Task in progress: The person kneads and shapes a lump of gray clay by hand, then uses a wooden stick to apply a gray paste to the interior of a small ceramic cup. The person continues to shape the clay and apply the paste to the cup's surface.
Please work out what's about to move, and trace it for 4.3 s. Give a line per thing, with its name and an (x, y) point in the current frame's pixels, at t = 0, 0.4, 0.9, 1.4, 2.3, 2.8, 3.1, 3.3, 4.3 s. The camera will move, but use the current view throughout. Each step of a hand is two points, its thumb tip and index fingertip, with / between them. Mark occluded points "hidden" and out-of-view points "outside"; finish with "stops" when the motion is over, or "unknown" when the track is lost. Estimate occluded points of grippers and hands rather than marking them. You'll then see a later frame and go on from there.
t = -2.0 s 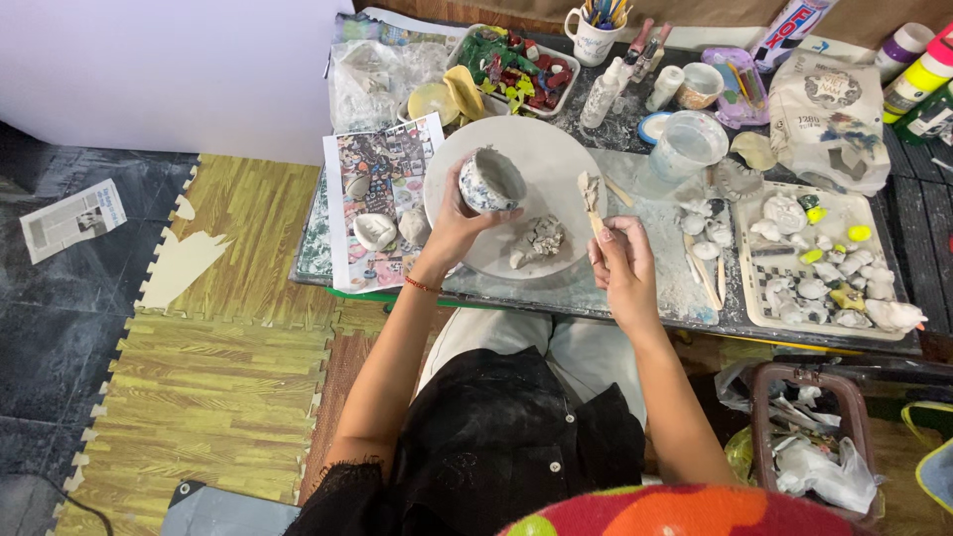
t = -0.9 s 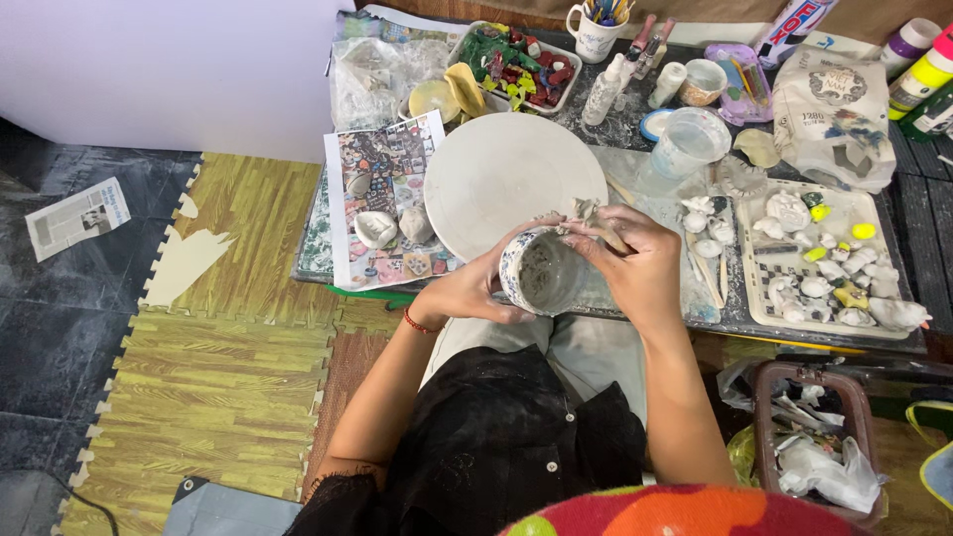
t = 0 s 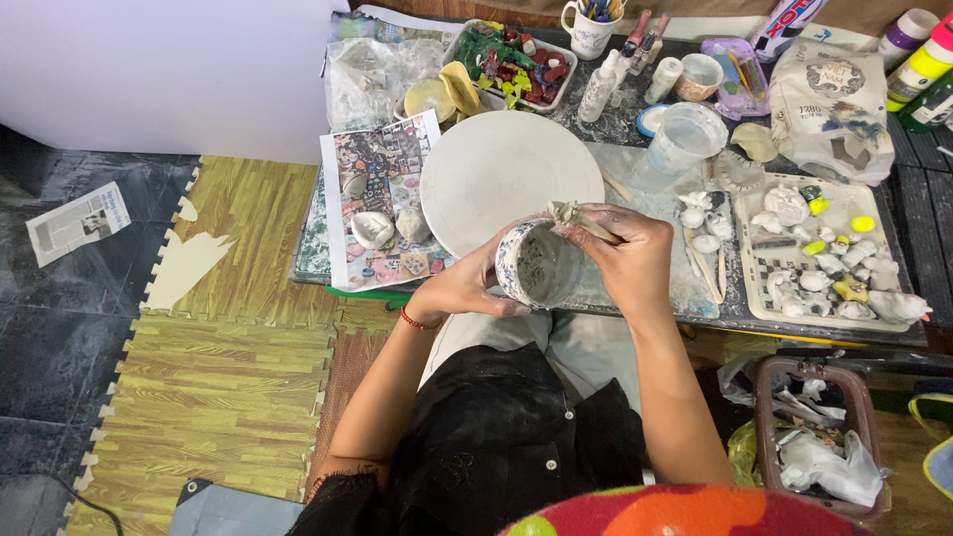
small blue-and-white ceramic cup: (538, 264) (538, 263) (496, 210) (474, 182) stops
flat wooden stick: (590, 225) (568, 240) (623, 209) (568, 214) (578, 200) (579, 222) (580, 232) (579, 235) (583, 242)
left hand: (520, 314)/(539, 219) (516, 308)/(537, 227) (517, 259)/(479, 164) (504, 208)/(447, 154) (507, 223)/(471, 174) (573, 224)/(560, 168) (573, 220)/(563, 178) (570, 223)/(563, 184) (566, 219)/(570, 191)
right hand: (566, 230)/(570, 214) (569, 224)/(574, 213) (589, 213)/(591, 204) (559, 228)/(563, 215) (577, 216)/(573, 207) (595, 230)/(585, 235) (591, 238)/(584, 242) (591, 247)/(584, 250) (596, 257)/(589, 256)

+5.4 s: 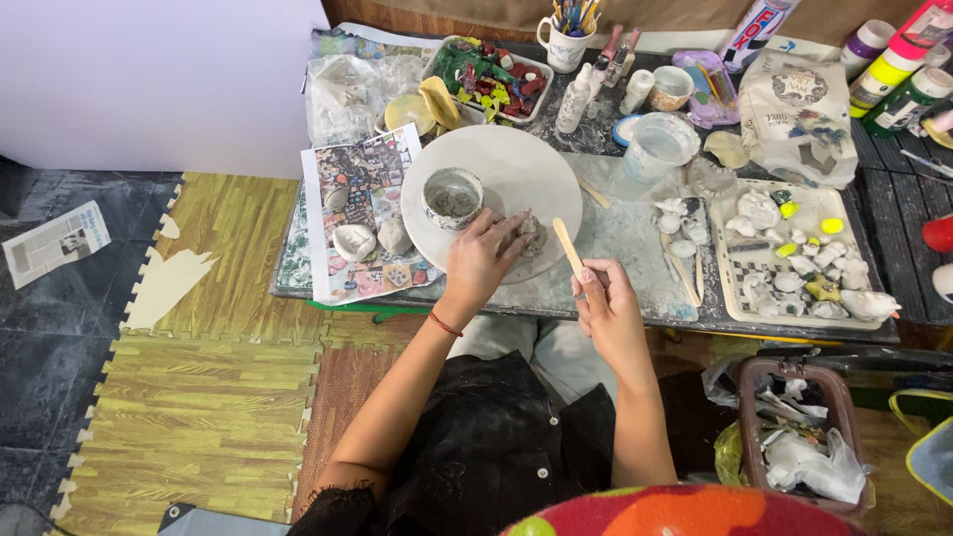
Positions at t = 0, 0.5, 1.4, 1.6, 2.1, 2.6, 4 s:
flat wooden stick: (570, 252) (570, 250) (570, 250) (565, 255) (575, 259) (571, 262) (540, 200)
left hand: (527, 240)/(526, 213) (529, 244)/(525, 223) (539, 271)/(534, 233) (537, 271)/(529, 241) (529, 264)/(523, 249) (523, 271)/(516, 253) (503, 267)/(497, 248)
right hand: (584, 274)/(577, 270) (586, 272)/(578, 270) (586, 274)/(578, 270) (583, 278)/(572, 275) (589, 277)/(573, 272) (586, 281)/(569, 275) (555, 209)/(565, 210)

